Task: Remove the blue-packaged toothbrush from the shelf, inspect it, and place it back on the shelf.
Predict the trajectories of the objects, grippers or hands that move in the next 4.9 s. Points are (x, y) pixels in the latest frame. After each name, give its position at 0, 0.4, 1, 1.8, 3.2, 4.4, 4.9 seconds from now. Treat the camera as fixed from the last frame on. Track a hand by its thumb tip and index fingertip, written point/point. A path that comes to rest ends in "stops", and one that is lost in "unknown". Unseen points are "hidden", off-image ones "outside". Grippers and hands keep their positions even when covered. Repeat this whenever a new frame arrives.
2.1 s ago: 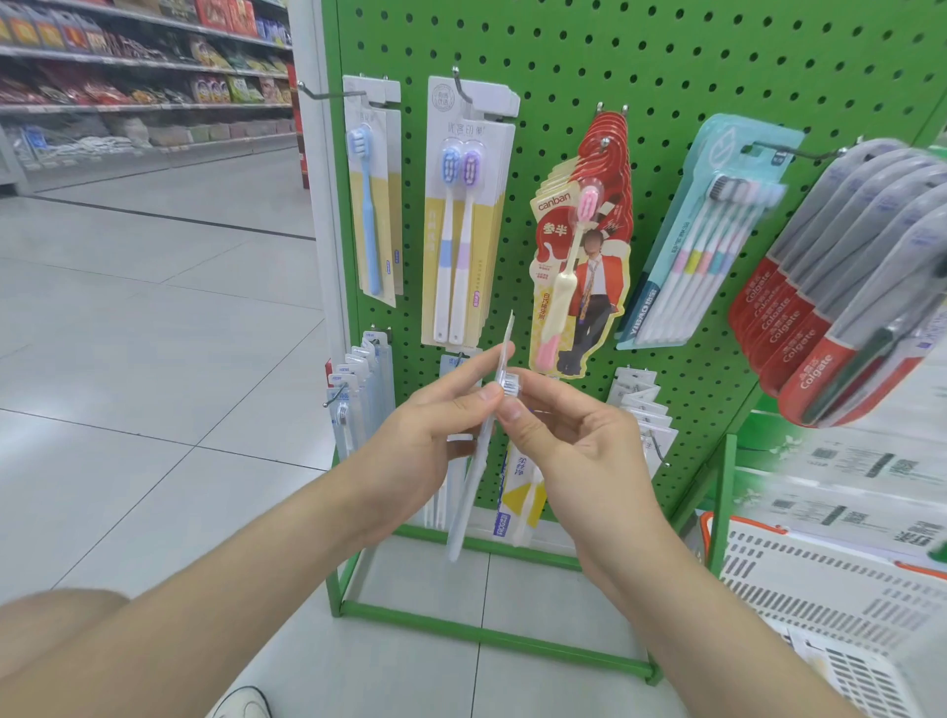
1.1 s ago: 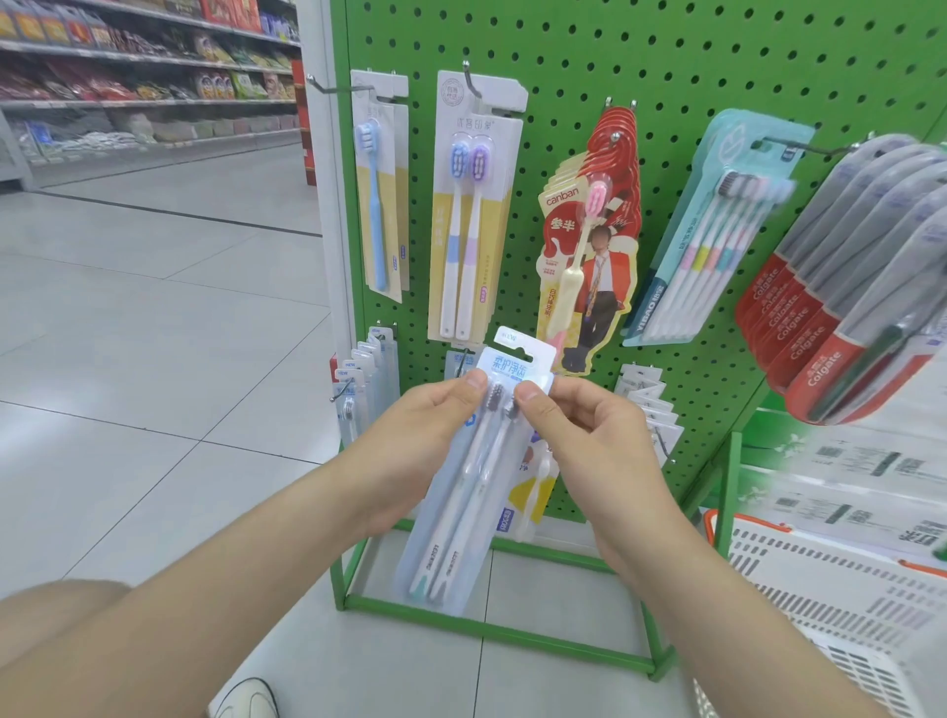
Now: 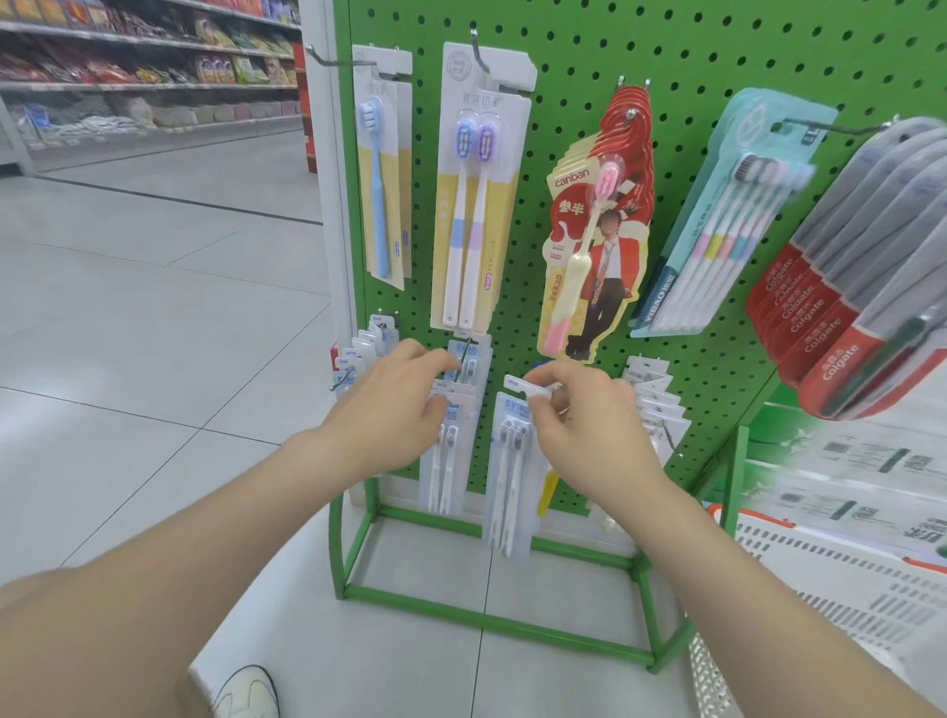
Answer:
blue twin toothbrush pack: (515, 474) (502, 460) (458, 439) hidden hidden hidden hidden
blue twin toothbrush pack: hidden hidden hidden (462, 412) (516, 495) (543, 397) (544, 415)
left hand: (440, 391)/(456, 361) (455, 390)/(476, 401) (459, 387)/(463, 358) (444, 381)/(465, 367) (504, 376)/(507, 420) (516, 387)/(526, 398) (552, 436)/(538, 410)
right hand: (541, 396)/(523, 387) (511, 390)/(505, 387) (498, 363)/(483, 355) (479, 359)/(481, 350) (587, 367)/(570, 364) (581, 368)/(608, 334) (566, 366)/(567, 357)

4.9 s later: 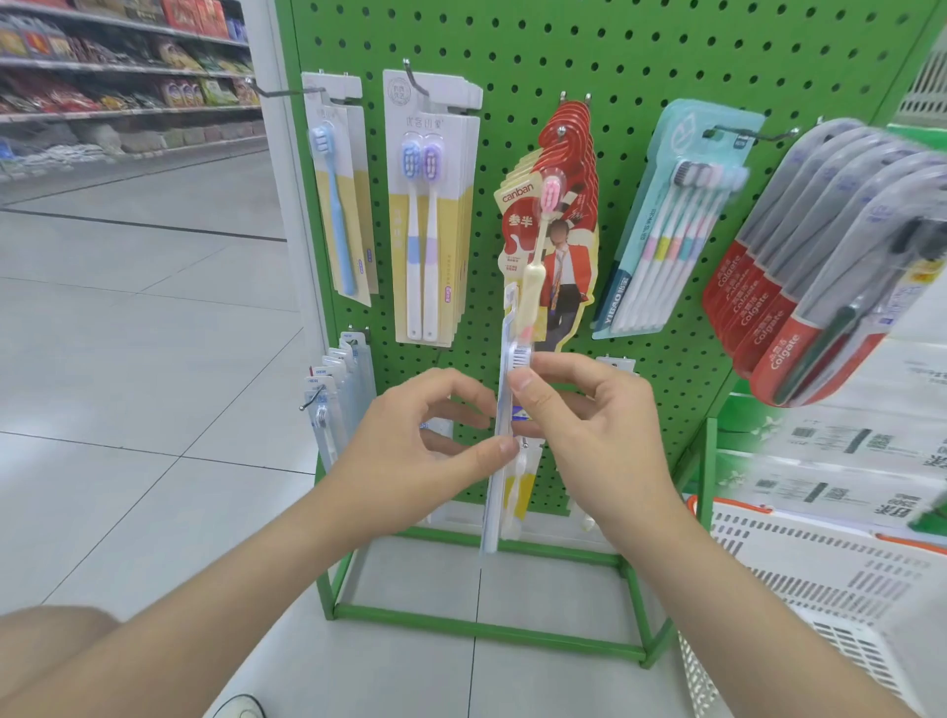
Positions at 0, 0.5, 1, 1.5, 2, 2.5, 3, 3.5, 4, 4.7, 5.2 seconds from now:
blue twin toothbrush pack: (502, 422) (491, 428) (414, 354) (437, 329) (432, 355) (476, 451) (469, 457) (434, 477) (471, 477) (486, 460) (462, 446)
left hand: (510, 442)/(496, 418) (491, 407)/(486, 372) (416, 340)/(425, 348) (438, 356)/(441, 335) (405, 334)/(442, 340) (459, 373)/(481, 422) (452, 363)/(457, 409) (451, 369)/(481, 411) (478, 426)/(505, 442) (437, 422)/(428, 385) (422, 407)/(431, 375)
right hand: (519, 373)/(521, 364) (496, 402)/(488, 393) (513, 405)/(491, 383) (517, 383)/(532, 355) (548, 359)/(526, 371) (504, 403)/(487, 412) (508, 392)/(493, 414) (500, 384)/(487, 372) (472, 399)/(516, 388) (499, 400)/(499, 408) (491, 399)/(475, 392)

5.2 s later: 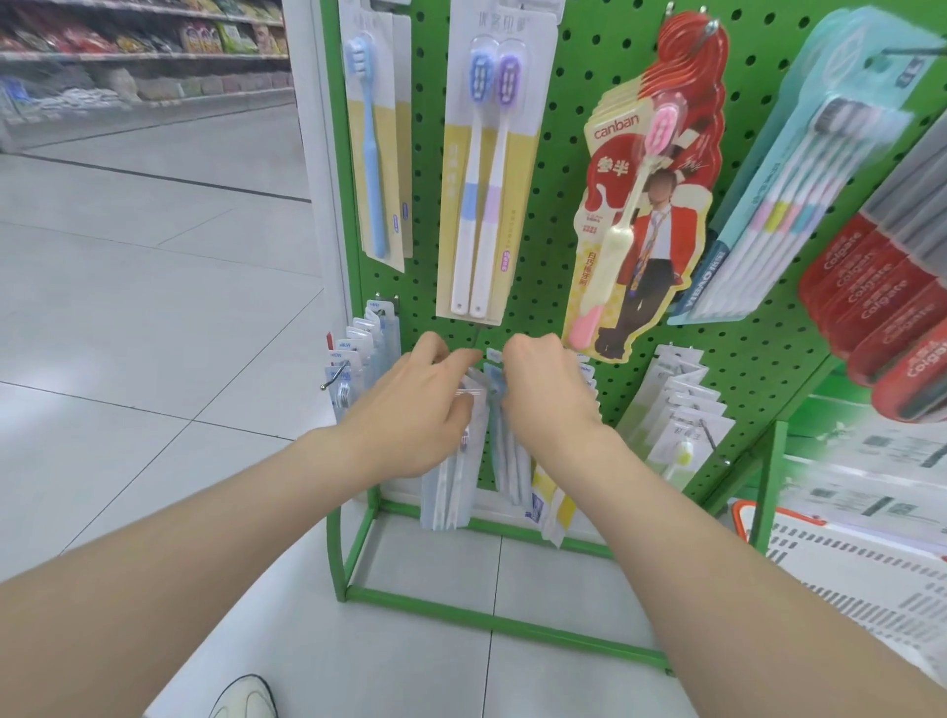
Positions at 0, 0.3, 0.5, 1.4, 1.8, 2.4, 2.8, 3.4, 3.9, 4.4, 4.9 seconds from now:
blue twin toothbrush pack: (506, 441) (479, 425) (475, 414) hidden hidden hidden hidden hidden hidden hidden hidden
blue single toothbrush pack: (342, 395) (342, 395) (342, 395) (342, 395) (342, 415) (341, 423) (344, 467) (349, 464) (362, 449) (365, 396) (317, 305)
left hand: (461, 394)/(471, 355) (473, 395)/(437, 381) (467, 394)/(443, 396) (451, 431)/(464, 345) (328, 336)/(347, 349) (288, 367)/(325, 355) (290, 360)/(306, 355) (371, 334)/(371, 370) (339, 313)/(363, 349) (293, 285)/(341, 306) (215, 251)/(262, 280)
right hand: (540, 389)/(526, 380) (521, 384)/(488, 378) (505, 372)/(482, 336) (506, 399)/(489, 361) (426, 381)/(405, 371) (358, 354)/(350, 342) (374, 366)/(347, 348) (392, 325)/(391, 295) (376, 330)/(376, 325) (335, 334)/(345, 316) (369, 341)/(349, 322)

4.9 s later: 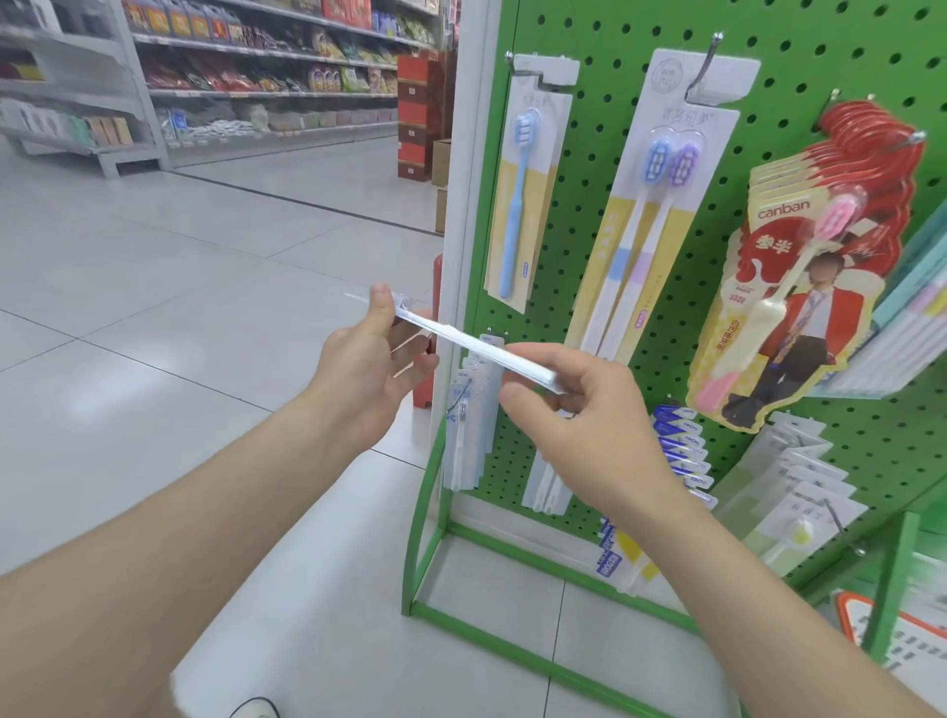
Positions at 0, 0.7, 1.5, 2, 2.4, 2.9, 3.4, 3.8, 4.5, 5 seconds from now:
blue single toothbrush pack: (462, 342) (468, 332) (499, 441) (452, 471) (437, 500) (420, 491) (437, 456) (434, 457) (451, 481) (451, 481)
blue single toothbrush pack: hidden hidden hidden hidden hidden hidden hidden hidden (509, 467) (494, 434)
left hand: (383, 287)/(414, 314) (444, 329)/(449, 323) (486, 334)/(483, 338) (464, 396)/(481, 397) (452, 427)/(441, 402) (430, 398)/(443, 405) (425, 394)/(454, 395) (441, 390)/(463, 404) (507, 371)/(517, 393) (434, 329)/(446, 355)
right hand: (515, 383)/(499, 364) (536, 367)/(534, 353) (516, 394)/(516, 429) (500, 395)/(502, 435) (475, 404)/(469, 426) (461, 404)/(456, 432) (484, 385)/(463, 362) (497, 384)/(488, 376) (552, 336)/(539, 323) (467, 446)/(484, 377)

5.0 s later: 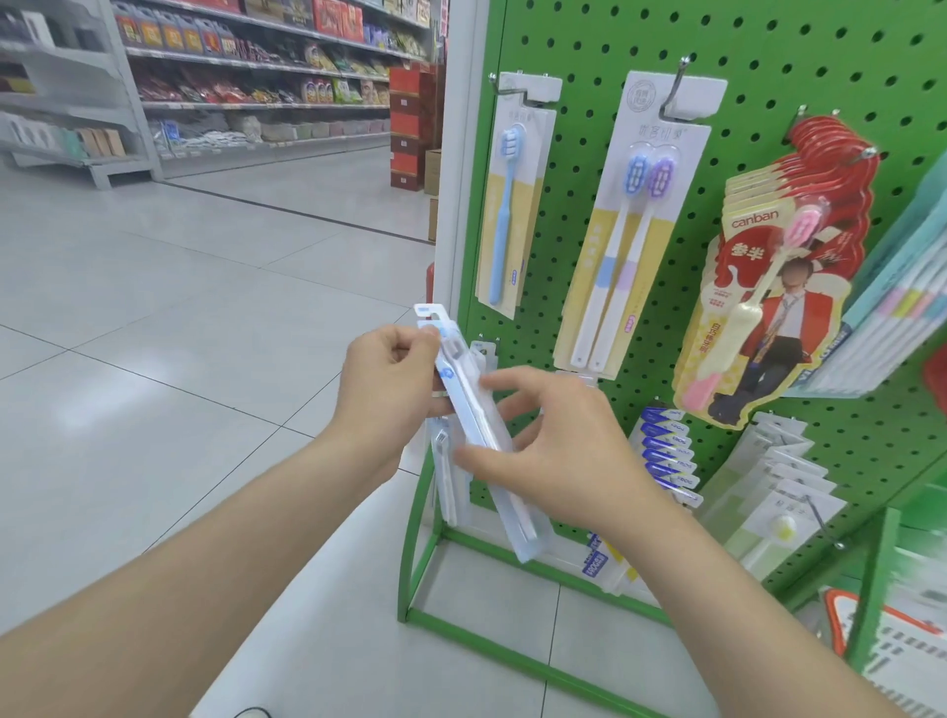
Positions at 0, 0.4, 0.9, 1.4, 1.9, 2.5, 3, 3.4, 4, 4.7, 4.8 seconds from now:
blue single toothbrush pack: (447, 474) (447, 474) (447, 474) (447, 474) (447, 474) (454, 468) (443, 480) (428, 465) (432, 476) stops
blue single toothbrush pack: (485, 437) (482, 389) (472, 365) (486, 395) (482, 456) (487, 469) (478, 467) (467, 460) hidden hidden hidden
blue single toothbrush pack: hidden hidden hidden hidden hidden hidden hidden hidden (471, 422) (501, 448) (495, 455)
left hand: (426, 335)/(438, 360) (456, 342)/(472, 350) (430, 333)/(440, 350) (461, 346)/(483, 358) (512, 396)/(530, 426) (456, 409)/(463, 404) (451, 413)/(450, 384) (454, 415)/(449, 385) (455, 413)/(465, 397) (450, 377)/(460, 372) (471, 361)/(485, 379)
right hand: (459, 447)/(475, 381) (513, 380)/(486, 387) (550, 382)/(525, 382) (520, 408)/(482, 403) (536, 347)/(504, 335) (511, 395)/(503, 416) (479, 389)/(469, 399) (462, 387)/(446, 393) (481, 375)/(476, 391) (519, 341)/(503, 341) (527, 341)/(511, 339)

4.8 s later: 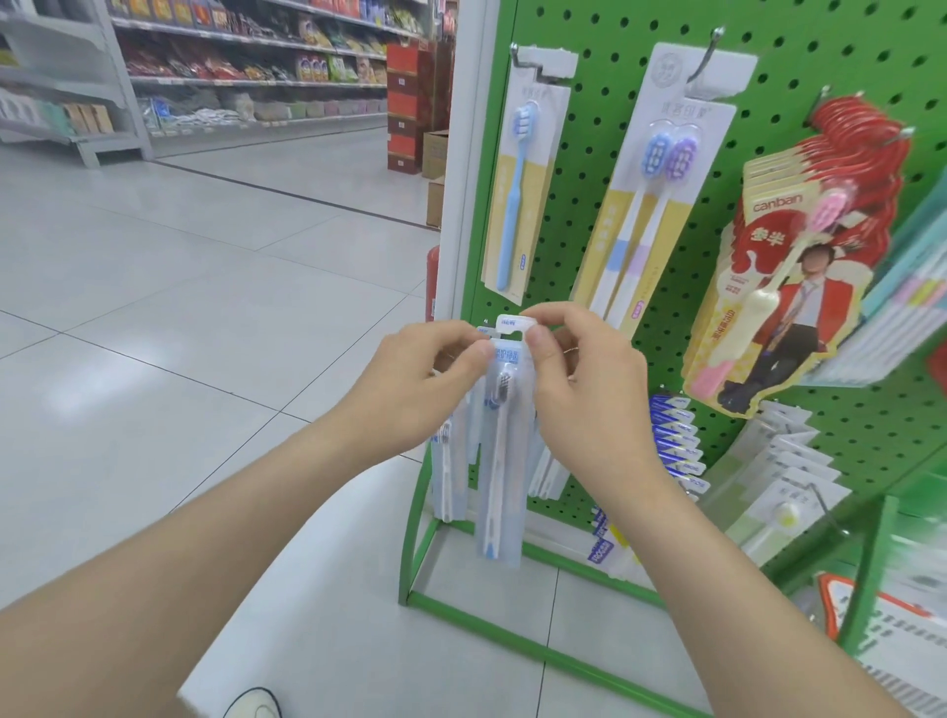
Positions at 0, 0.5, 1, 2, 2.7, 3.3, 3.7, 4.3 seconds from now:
blue single toothbrush pack: (505, 441) (514, 443) (521, 423) (454, 366) (462, 381) (490, 400) (463, 416) (515, 449)
left hand: (481, 346)/(494, 364) (471, 331)/(488, 342) (506, 357)/(510, 337) (421, 289)/(427, 327) (437, 298)/(443, 338) (484, 371)/(521, 364) (464, 400)/(494, 419) (445, 387)/(459, 355)
right hand: (539, 326)/(522, 325) (489, 392)/(512, 379) (514, 348)/(505, 354) (506, 381)/(484, 393) (503, 440)/(486, 432) (557, 333)/(524, 386) (547, 338)/(537, 309) (511, 380)/(508, 384)

